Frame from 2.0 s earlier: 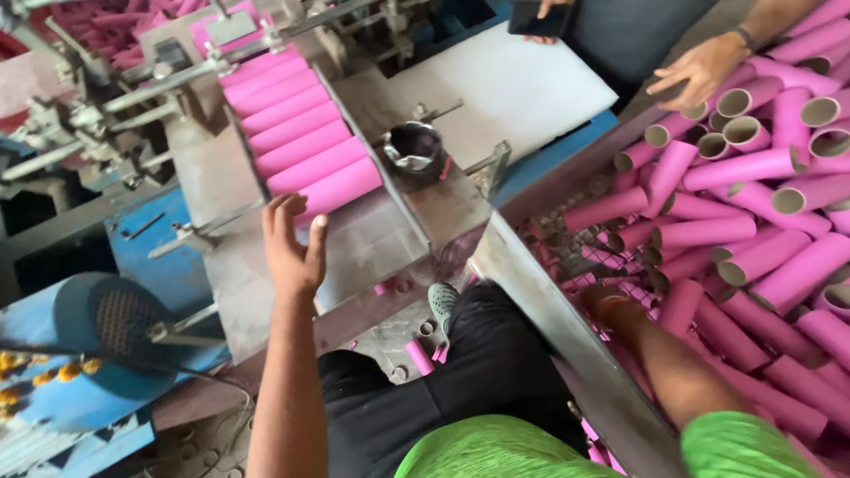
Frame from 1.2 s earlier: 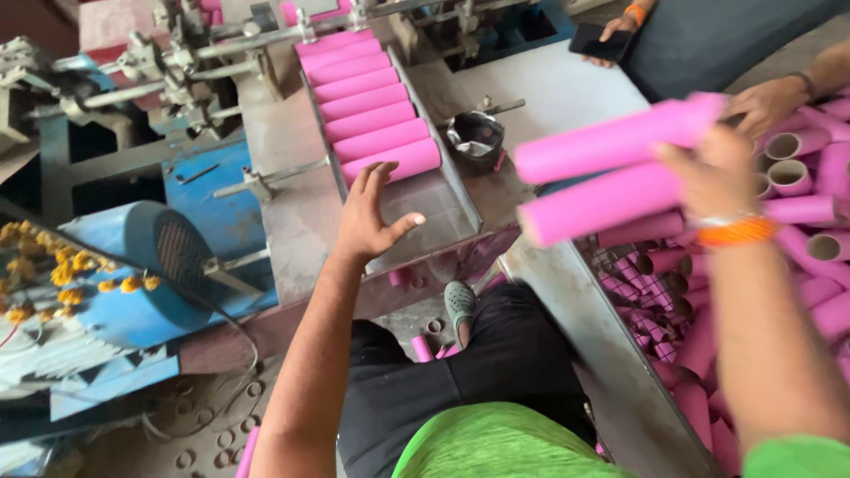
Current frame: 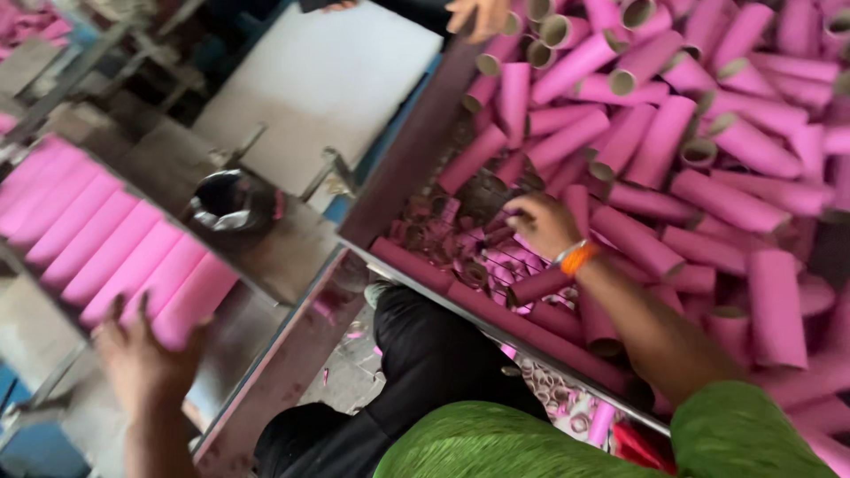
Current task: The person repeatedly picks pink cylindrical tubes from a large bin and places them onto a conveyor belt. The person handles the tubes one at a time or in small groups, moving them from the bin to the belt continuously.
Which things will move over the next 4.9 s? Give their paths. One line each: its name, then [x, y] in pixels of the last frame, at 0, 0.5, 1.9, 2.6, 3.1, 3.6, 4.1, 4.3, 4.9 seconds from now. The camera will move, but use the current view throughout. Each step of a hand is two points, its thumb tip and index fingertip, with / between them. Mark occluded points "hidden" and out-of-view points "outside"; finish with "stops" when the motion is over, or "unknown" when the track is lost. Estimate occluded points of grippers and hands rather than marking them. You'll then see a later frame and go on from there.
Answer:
pair of pink cardboard tubes: [181, 288] [146, 283] [146, 283] hidden hidden hidden hidden hidden hidden
pair of pink cardboard tubes: hidden hidden [234, 296] [202, 288] [157, 278] stops
left hand: [206, 322]/[144, 297] [169, 340]/[117, 338] [208, 371]/[141, 326] [223, 331]/[186, 281] unknown
right hand: [511, 226]/[511, 211] [547, 202]/[546, 196] [261, 235]/[248, 217] [473, 204]/[474, 201] [596, 160]/[623, 120] [574, 155]/[588, 128] [524, 212]/[518, 208] [532, 181]/[537, 182] [257, 209]/[256, 206]

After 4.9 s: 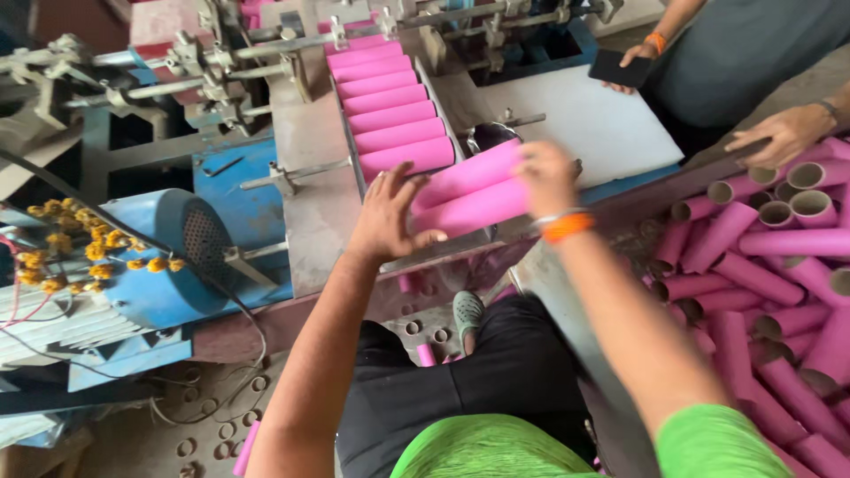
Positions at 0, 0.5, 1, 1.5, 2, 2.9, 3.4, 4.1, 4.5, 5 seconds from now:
pair of pink cardboard tubes: [471, 193] [423, 186] [413, 181] [416, 163] [416, 163] [416, 163] hidden hidden hidden hidden
pair of pink cardboard tubes: hidden hidden hidden hidden hidden [445, 208] [424, 178] [417, 159] stops
left hand: [440, 233]/[419, 178] [419, 220]/[409, 179] [401, 208]/[385, 174] [396, 210]/[379, 186] [414, 212]/[399, 181] [435, 254]/[433, 183] [416, 211]/[419, 172] [387, 211]/[369, 177] [394, 211]/[379, 177] [422, 223]/[398, 185]
right hand: [520, 168]/[521, 166] [590, 370]/[585, 352] [739, 327]/[739, 307] [632, 335]/[637, 325] [594, 330]/[587, 318] [502, 196]/[486, 184] [685, 334]/[687, 322] [635, 334]/[658, 323] [606, 365]/[619, 346] [737, 304]/[740, 311]

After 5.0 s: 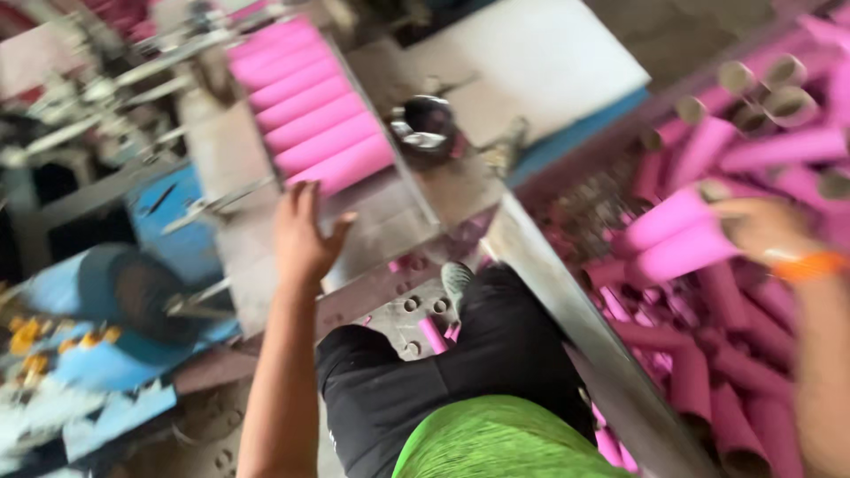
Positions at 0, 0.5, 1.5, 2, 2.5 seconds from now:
pair of pink cardboard tubes: [683, 234] [381, 199] hidden hidden hidden
pair of pink cardboard tubes: hidden hidden [793, 365] [809, 368] [722, 298]
left hand: [350, 215]/[314, 180] [375, 249]/[352, 192] unknown
right hand: [707, 223]/[711, 229] [442, 181]/[422, 168] [803, 383]/outside outside [765, 316]/[777, 313]

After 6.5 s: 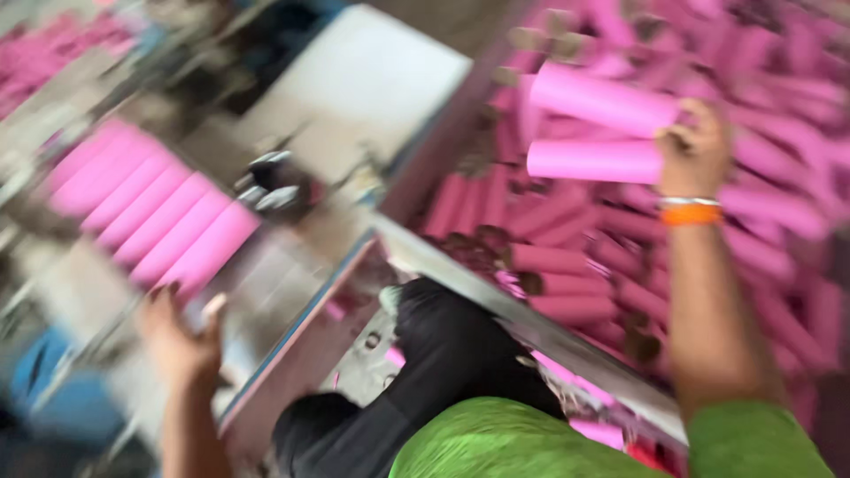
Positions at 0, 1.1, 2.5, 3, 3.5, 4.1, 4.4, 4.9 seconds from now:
pair of pink cardboard tubes: [604, 130] [223, 262] [181, 261] hidden hidden hidden hidden hidden
pair of pink cardboard tubes: hidden hidden [256, 275] [225, 278] [201, 262] stops
pair of pink cardboard tubes: hidden hidden hidden hidden [593, 197] [606, 203] [485, 137] [265, 274]
left hand: [222, 305]/[176, 287] [246, 297]/[201, 268] [276, 333]/[213, 289] [250, 320]/[195, 286] [215, 307]/[169, 302] [215, 302]/[170, 288] [213, 302]/[170, 292] [285, 316]/[234, 285]
right hand: [658, 134]/[680, 106] [541, 200]/[541, 187] [295, 237]/[272, 239] [539, 174]/[538, 168] [527, 225]/[522, 205] [517, 213]/[511, 211] [527, 106]/[521, 104] [304, 232]/[287, 225]

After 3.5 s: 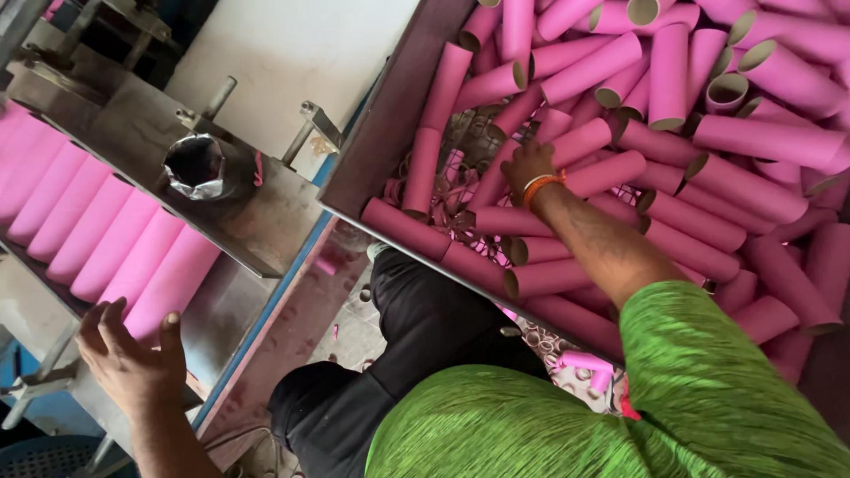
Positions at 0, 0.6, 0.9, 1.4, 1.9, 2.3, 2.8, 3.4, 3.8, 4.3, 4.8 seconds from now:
pair of pink cardboard tubes: [588, 158] [604, 162] [460, 102] [228, 272] [188, 285] [151, 274] [151, 274] [151, 274] [151, 274] hidden hidden
pair of pink cardboard tubes: hidden hidden hidden hidden hidden hidden hidden [281, 209] [205, 273] [214, 279] [190, 300]
left hand: [173, 316]/[124, 314] [171, 312]/[117, 304] [163, 319]/[115, 310] [252, 317]/[193, 289] [217, 324]/[142, 300] [198, 315]/[127, 306] [189, 318]/[119, 314] [170, 334]/[139, 327] [218, 350]/[136, 321] [235, 314]/[187, 290] [167, 316]/[120, 317]
right hand: [516, 193]/[511, 170] [506, 178]/[500, 175] [506, 66]/[498, 62] [262, 226]/[242, 221] [514, 171]/[511, 159] [458, 217]/[452, 204] [430, 145]/[442, 134] [270, 159]/[279, 145] [211, 212]/[222, 203] [317, 159]/[324, 147] [509, 180]/[512, 167]

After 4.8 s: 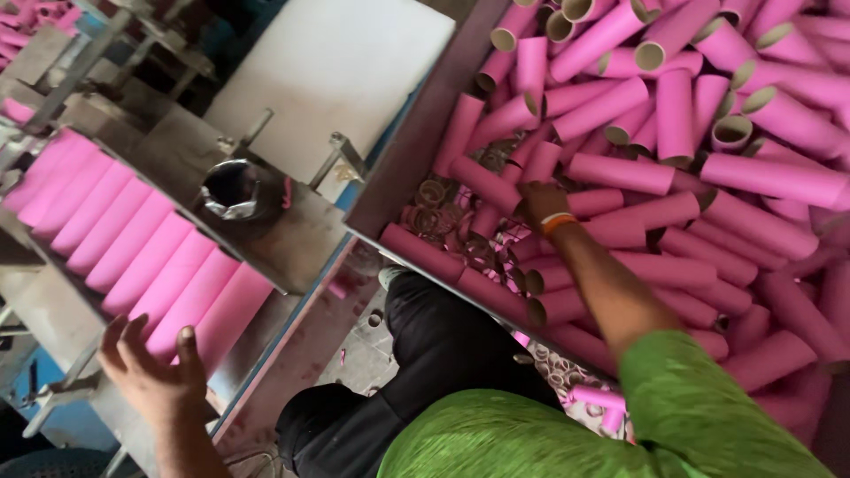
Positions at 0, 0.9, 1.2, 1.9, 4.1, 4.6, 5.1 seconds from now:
pair of pink cardboard tubes: [212, 313] [168, 283] [168, 283] [168, 283] hidden hidden hidden
pair of pink cardboard tubes: hidden hidden hidden [533, 170] [173, 278] stops
pair of pink cardboard tubes: hidden hidden hidden hidden [508, 213] [371, 183] [216, 297]
left hand: [190, 328]/[147, 327] [184, 333]/[144, 327] [191, 326]/[143, 317] [189, 334]/[146, 327] [202, 322]/[140, 309] [167, 339]/[130, 326] [247, 342]/[195, 318]
right hand: [520, 210]/[522, 198] [562, 209]/[566, 200] [543, 221]/[547, 210] [587, 169]/[591, 168] [533, 184]/[531, 180] [399, 139]/[399, 101] [220, 261]/[211, 240]

